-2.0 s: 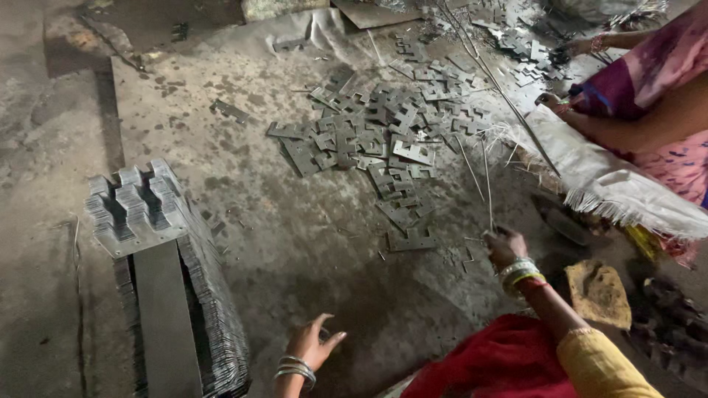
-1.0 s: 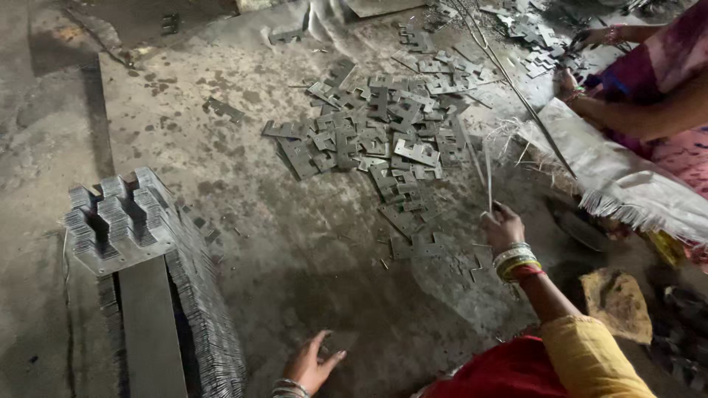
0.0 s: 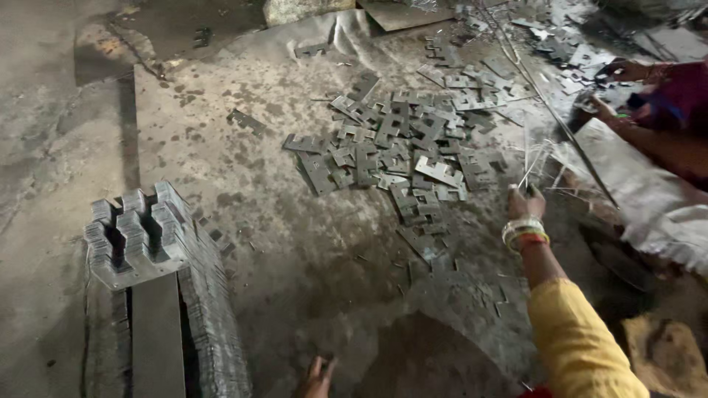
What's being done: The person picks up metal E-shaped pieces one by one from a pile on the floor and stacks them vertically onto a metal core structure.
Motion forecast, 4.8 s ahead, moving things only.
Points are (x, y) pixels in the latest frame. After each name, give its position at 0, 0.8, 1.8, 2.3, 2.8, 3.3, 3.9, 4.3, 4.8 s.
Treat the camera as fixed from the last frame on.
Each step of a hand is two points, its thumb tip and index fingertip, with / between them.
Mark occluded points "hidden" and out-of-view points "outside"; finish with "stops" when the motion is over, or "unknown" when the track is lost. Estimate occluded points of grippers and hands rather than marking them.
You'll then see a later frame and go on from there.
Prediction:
bent two-pronged wire hook: (527, 171) (464, 171) (519, 157) (498, 121) (438, 181) (462, 232) (390, 113) (382, 134) (401, 214)
pile of loose E-shaped metal plates: (404, 146) (390, 149) (388, 154) (388, 154) (381, 153) (361, 179) (369, 163) (363, 166) (369, 195)
right hand: (512, 181)/(517, 180) (451, 203)/(460, 196) (502, 178)/(508, 180) (482, 144)/(491, 143) (442, 215)/(438, 226) (476, 289)/(483, 259) (386, 136)/(389, 135) (388, 162)/(392, 156) (434, 287)/(441, 260)

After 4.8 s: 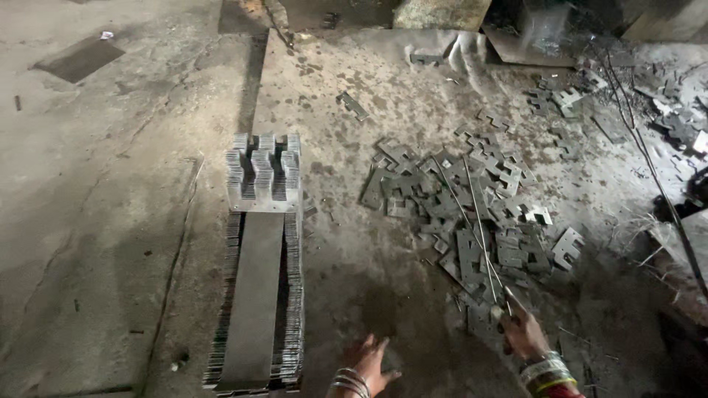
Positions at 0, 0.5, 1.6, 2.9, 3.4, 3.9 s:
bent two-pronged wire hook: (480, 238) (441, 202) (471, 233) (514, 201) (505, 275) (451, 223)
pile of loose E-shaped metal plates: (465, 210) (451, 203) (453, 211) (465, 218) (456, 236) (452, 228)
left hand: (399, 376)/(385, 338) (402, 377)/(390, 337) (397, 364)/(386, 326) (406, 359)/(393, 324) stops
right hand: (496, 315)/(507, 292) (444, 229)/(460, 224) (484, 268)/(484, 254) (499, 224)/(503, 219) (509, 341)/(520, 318) (455, 276)/(461, 265)

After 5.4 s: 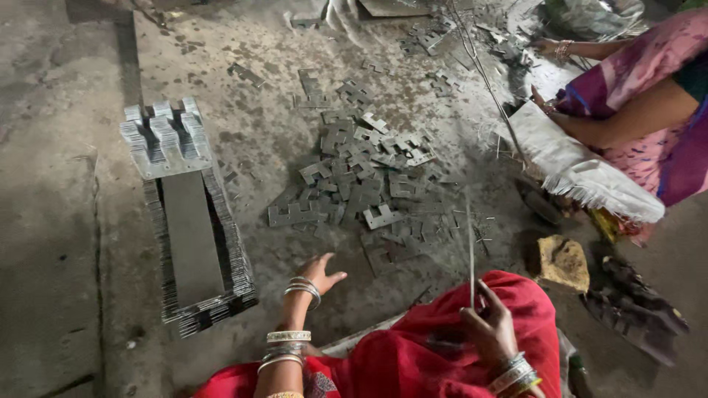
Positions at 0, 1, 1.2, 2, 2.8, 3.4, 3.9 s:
bent two-pronged wire hook: (471, 254) (411, 232) (458, 216) (470, 186) (467, 193) stops
pile of loose E-shaped metal plates: (365, 177) (354, 196) (352, 190) stops
left hand: (344, 277)/(331, 254) (356, 298)/(342, 268) (354, 299)/(340, 270) (359, 272)/(349, 256) (360, 263)/(352, 254) (347, 259)/(341, 250) (330, 245)/(331, 240)
right hand: (461, 307)/(468, 282) (403, 293)/(417, 263) (453, 268)/(461, 249) (479, 236)/(486, 213) (396, 246)/(396, 231) (425, 221)/(432, 218) (402, 242)/(402, 218)

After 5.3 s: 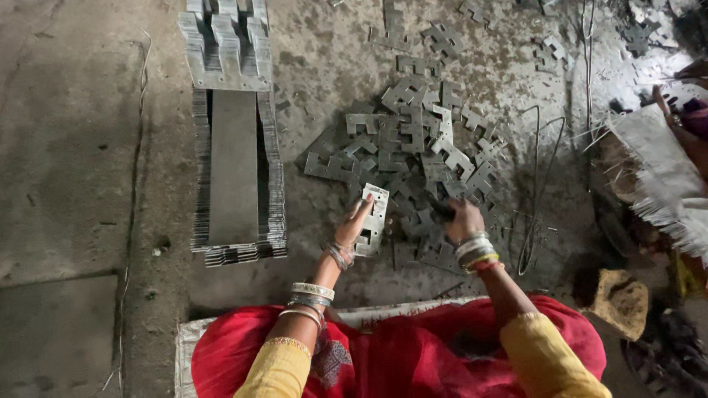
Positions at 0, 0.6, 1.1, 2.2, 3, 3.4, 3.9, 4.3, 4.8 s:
small stack of E-shaped metal plates: (373, 220) (371, 226) (377, 224) (375, 234) (376, 230) (371, 220) (360, 215) (356, 214) (359, 223)
left hand: (368, 199)/(377, 198) (360, 199)/(367, 195) (364, 207)/(369, 197) (371, 205)/(385, 214) (362, 208)/(368, 207) (362, 201)/(374, 204) (338, 194)/(348, 189) (336, 188)/(339, 179) (333, 192)/(343, 196)
right hand: (443, 219)/(444, 205) (433, 233)/(425, 207) (425, 217)/(433, 202) (435, 267)/(436, 246) (480, 224)/(490, 227) (485, 216)/(494, 213) (396, 214)/(383, 198) (399, 190)/(391, 185) (431, 191)/(432, 171)

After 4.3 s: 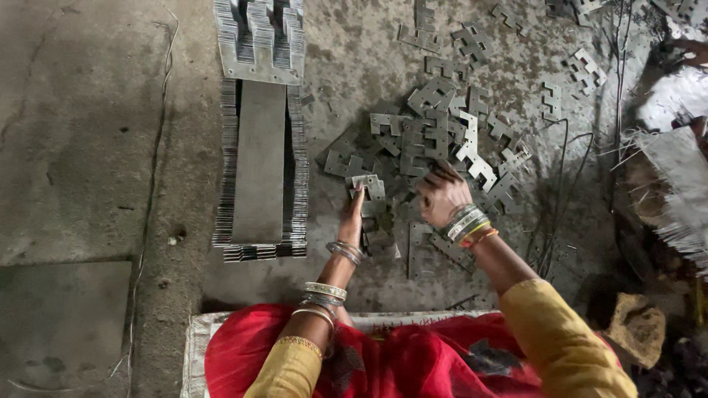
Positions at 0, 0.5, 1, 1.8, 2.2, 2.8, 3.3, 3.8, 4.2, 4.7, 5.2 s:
left hand: (359, 188)/(360, 179) (355, 192)/(363, 196) (361, 194)/(378, 196) (359, 189)/(387, 202) (377, 201)/(380, 195) (378, 201)/(386, 199) (380, 201)/(384, 196) (370, 197)/(377, 193) (377, 205)/(383, 198) (377, 201)/(377, 192) (371, 198)/(380, 191)
right hand: (422, 195)/(414, 189) (449, 198)/(452, 178) (457, 233)/(459, 224) (422, 228)/(437, 209) (440, 216)/(438, 203) (427, 247)/(418, 220) (422, 223)/(446, 218) (443, 212)/(447, 204) (464, 204)/(471, 191) (466, 215)/(471, 209) (436, 202)/(440, 185)

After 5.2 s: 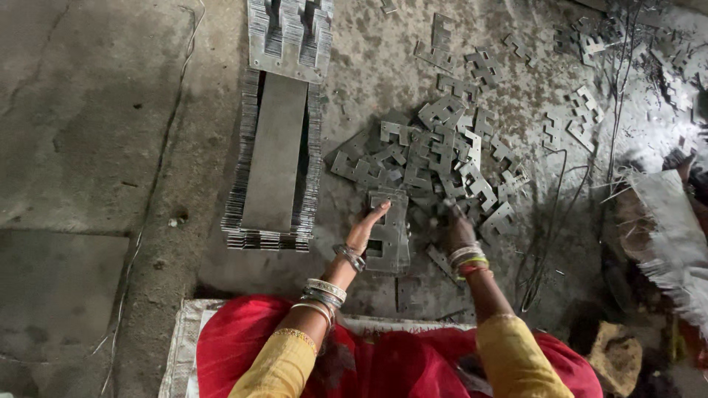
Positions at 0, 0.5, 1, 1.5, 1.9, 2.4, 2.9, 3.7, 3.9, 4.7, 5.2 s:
left hand: (381, 207)/(389, 202) (387, 213)/(390, 207) (379, 204)/(385, 200) (379, 203)/(382, 198) (384, 204)/(392, 206) (383, 208)/(387, 203) (384, 207)/(386, 203) (385, 205)/(402, 213) (391, 209)/(403, 214) (389, 208)/(397, 216) (394, 219)/(396, 212)
right hand: (441, 218)/(447, 202) (432, 229)/(442, 221) (426, 256)/(441, 245) (402, 290)/(420, 278) (439, 259)/(446, 237) (427, 239)/(435, 226) (450, 226)/(448, 218) (444, 272)/(444, 254) (441, 265)/(446, 250) (447, 235)/(444, 213) (433, 302)/(429, 293)

